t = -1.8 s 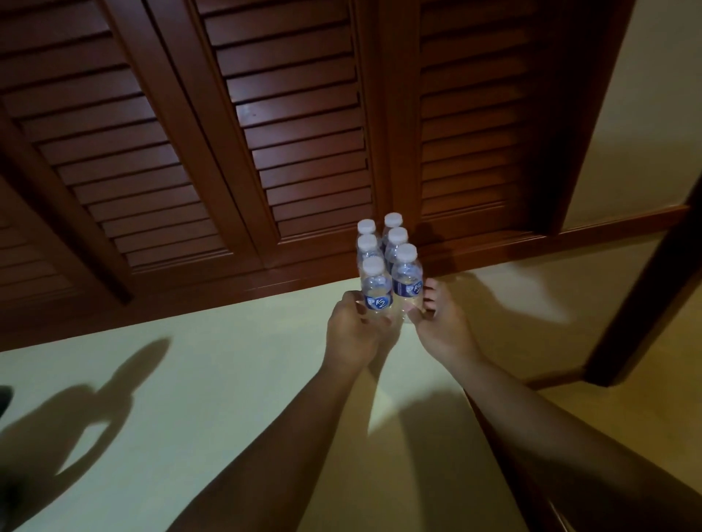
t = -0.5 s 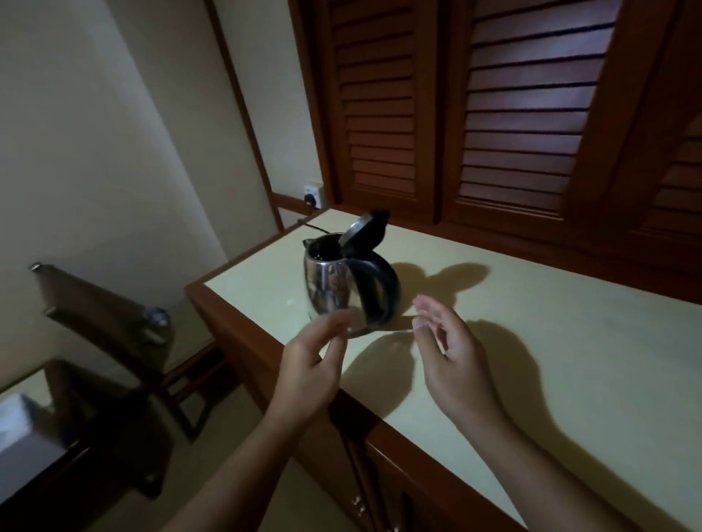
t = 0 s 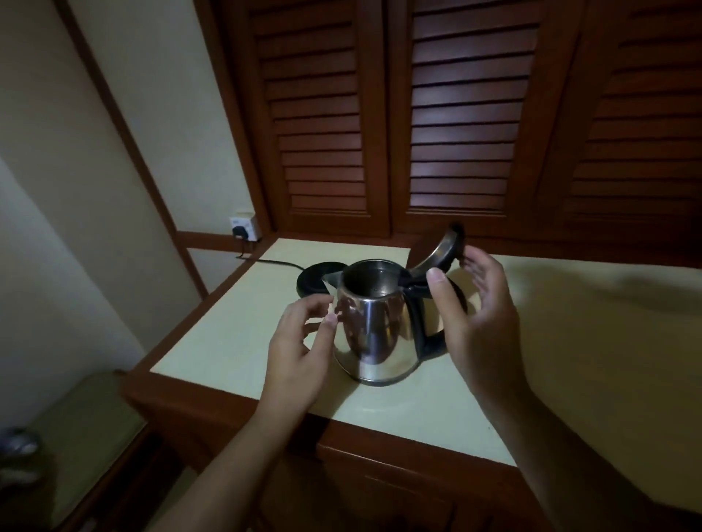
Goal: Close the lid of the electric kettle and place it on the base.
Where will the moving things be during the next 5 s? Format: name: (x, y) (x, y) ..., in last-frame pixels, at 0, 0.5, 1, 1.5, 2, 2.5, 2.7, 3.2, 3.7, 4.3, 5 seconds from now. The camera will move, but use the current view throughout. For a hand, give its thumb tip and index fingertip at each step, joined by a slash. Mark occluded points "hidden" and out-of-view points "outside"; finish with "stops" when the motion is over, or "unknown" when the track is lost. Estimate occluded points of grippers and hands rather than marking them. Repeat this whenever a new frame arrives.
stainless steel electric kettle with black lid and handle: (376, 325) (377, 325) (380, 325) (381, 325) (385, 323) (382, 324) (377, 324) (370, 325) (328, 254) (325, 252) (330, 256)
left hand: (329, 315)/(333, 298) (331, 315)/(326, 291) (331, 326)/(327, 298) (336, 334)/(329, 304) (363, 351)/(341, 290) (394, 369)/(347, 294) (397, 366)/(350, 295) (395, 368)/(349, 299) (330, 276)/(301, 223) (311, 263)/(300, 224) (314, 268)/(305, 231)
right hand: (435, 278)/(461, 250) (375, 258)/(390, 238) (325, 284)/(351, 272) (335, 291)/(351, 275) (433, 321)/(451, 282) (436, 319)/(432, 308) (432, 319)/(431, 314) (431, 321)/(438, 317) (369, 247)/(371, 243) (349, 242)/(340, 231) (354, 247)/(349, 241)

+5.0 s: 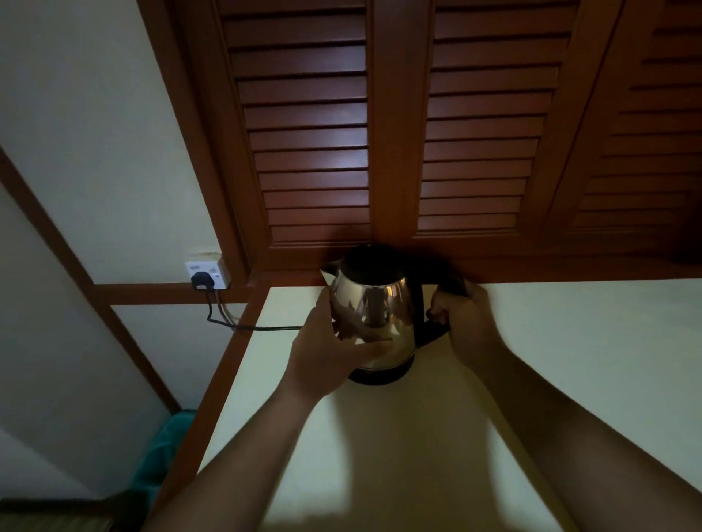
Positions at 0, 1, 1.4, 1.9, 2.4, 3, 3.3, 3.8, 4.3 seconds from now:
left hand: (393, 348)/(359, 291) (356, 359)/(338, 328) (368, 360)/(351, 334) (371, 341)/(341, 284) (375, 341)/(347, 290) (376, 329)/(347, 283) (378, 331)/(347, 283) (385, 331)/(349, 287) (367, 343)/(340, 276)
right hand: (433, 308)/(436, 303) (414, 331)/(434, 306) (398, 345)/(427, 319) (426, 318)/(445, 297) (389, 311)/(399, 288) (385, 287)/(389, 258) (352, 268)/(357, 248) (349, 280)/(338, 260) (391, 306)/(387, 277)

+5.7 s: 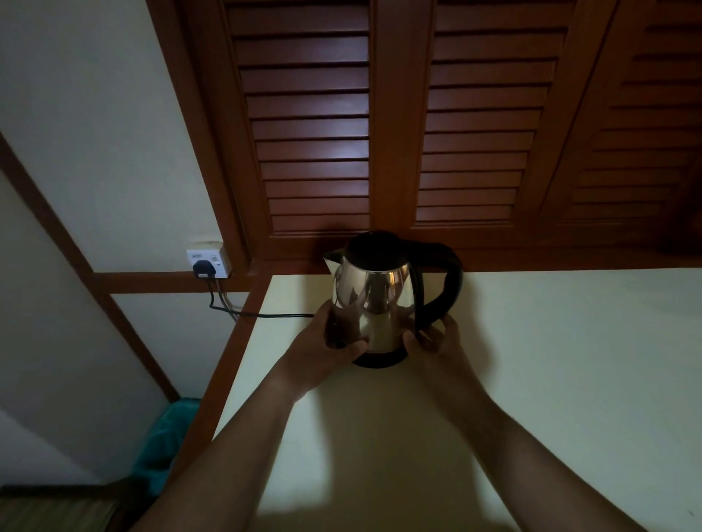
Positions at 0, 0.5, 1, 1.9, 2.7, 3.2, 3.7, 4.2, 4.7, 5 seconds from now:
left hand: (364, 347)/(355, 317) (366, 348)/(348, 313) (361, 349)/(348, 316) (364, 350)/(355, 324) (357, 348)/(337, 302) (364, 325)/(340, 281) (388, 310)/(353, 268) (380, 323)/(364, 290) (371, 347)/(354, 300) (369, 343)/(357, 306)
right hand: (406, 340)/(430, 309) (394, 344)/(432, 307) (411, 345)/(443, 303) (408, 346)/(443, 306) (359, 386)/(397, 335) (417, 326)/(437, 306) (409, 274)/(445, 229) (422, 291)/(466, 247) (411, 343)/(427, 308) (417, 335)/(426, 308)

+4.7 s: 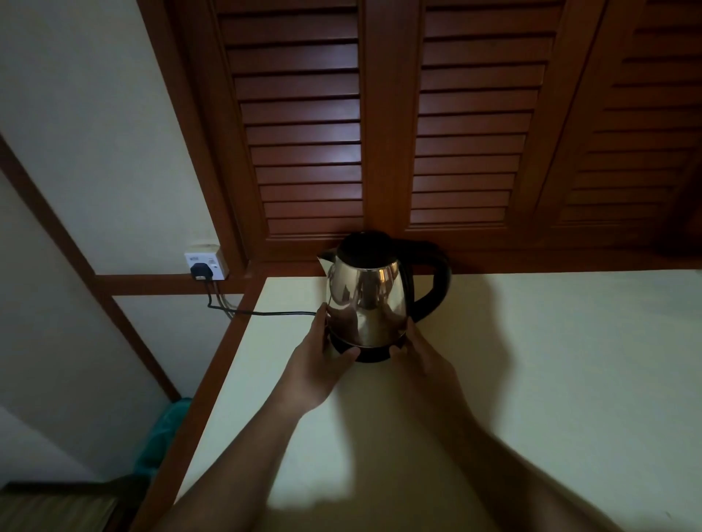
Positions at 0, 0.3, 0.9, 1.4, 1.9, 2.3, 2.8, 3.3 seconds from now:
left hand: (357, 348)/(341, 302) (355, 344)/(344, 308) (349, 335)/(345, 304) (348, 336)/(349, 303) (340, 349)/(339, 310) (343, 352)/(330, 310) (346, 353)/(327, 309) (341, 351)/(325, 307)
right hand: (395, 344)/(412, 311) (401, 336)/(411, 311) (415, 266)/(427, 239) (412, 271)/(423, 241) (398, 350)/(399, 320) (395, 361)/(405, 322) (391, 363)/(407, 321) (383, 368)/(403, 324)

